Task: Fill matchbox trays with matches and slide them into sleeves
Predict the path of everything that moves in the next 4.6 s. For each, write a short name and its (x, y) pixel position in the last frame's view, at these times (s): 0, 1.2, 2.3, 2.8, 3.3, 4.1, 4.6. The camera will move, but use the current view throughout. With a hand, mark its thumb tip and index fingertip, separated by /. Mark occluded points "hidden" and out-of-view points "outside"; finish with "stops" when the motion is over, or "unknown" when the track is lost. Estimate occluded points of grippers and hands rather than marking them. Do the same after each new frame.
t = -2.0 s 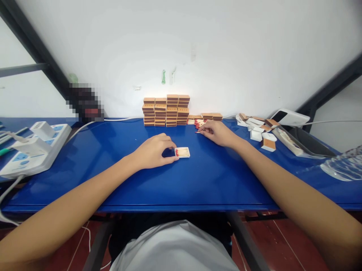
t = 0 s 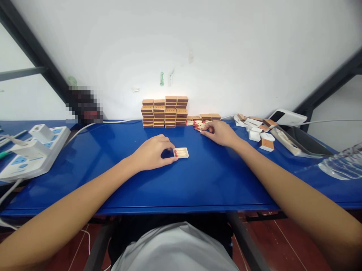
small bunch of red-tipped matches: (203, 130) (201, 132) (180, 150) (180, 150) hidden hidden hidden
right hand: (202, 132)/(205, 133) (204, 132)/(200, 132) (183, 151)/(183, 153) (186, 151)/(188, 153) (181, 151)/(182, 152) stops

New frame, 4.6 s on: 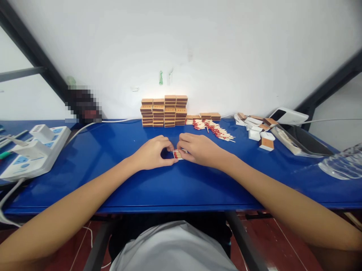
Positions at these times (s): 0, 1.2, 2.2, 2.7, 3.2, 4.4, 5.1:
small bunch of red-tipped matches: hidden (201, 130) (181, 150) hidden hidden hidden hidden
small bunch of red-tipped matches: hidden hidden hidden (201, 132) (201, 133) (180, 151) hidden
right hand: (180, 150)/(180, 152) (205, 129)/(204, 130) (185, 147)/(185, 148) (206, 131)/(206, 132) (204, 133)/(205, 135) (179, 152)/(183, 154) (178, 152)/(181, 153)

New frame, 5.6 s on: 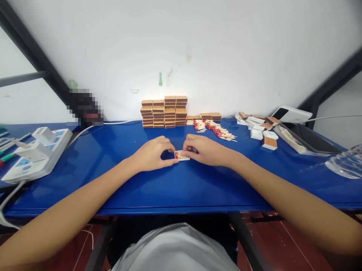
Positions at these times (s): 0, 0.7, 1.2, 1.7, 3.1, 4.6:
small bunch of red-tipped matches: hidden hidden hidden (202, 132) (180, 151) hidden
right hand: (182, 153)/(187, 156) (181, 155)/(188, 156) (194, 137)/(194, 138) (204, 131)/(205, 132) (183, 150)/(184, 153) (189, 150)/(191, 152)

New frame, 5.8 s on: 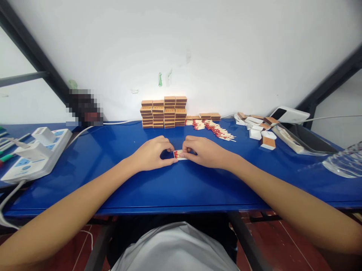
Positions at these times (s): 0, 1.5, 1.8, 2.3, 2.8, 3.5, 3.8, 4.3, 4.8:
small bunch of red-tipped matches: hidden hidden hidden (200, 132) (199, 134) (180, 151) (180, 153) hidden hidden
right hand: (182, 153)/(188, 156) (205, 130)/(201, 130) (205, 130)/(201, 130) (201, 131)/(200, 133) (199, 131)/(201, 134) (183, 148)/(182, 151) (182, 151)/(180, 154) stops

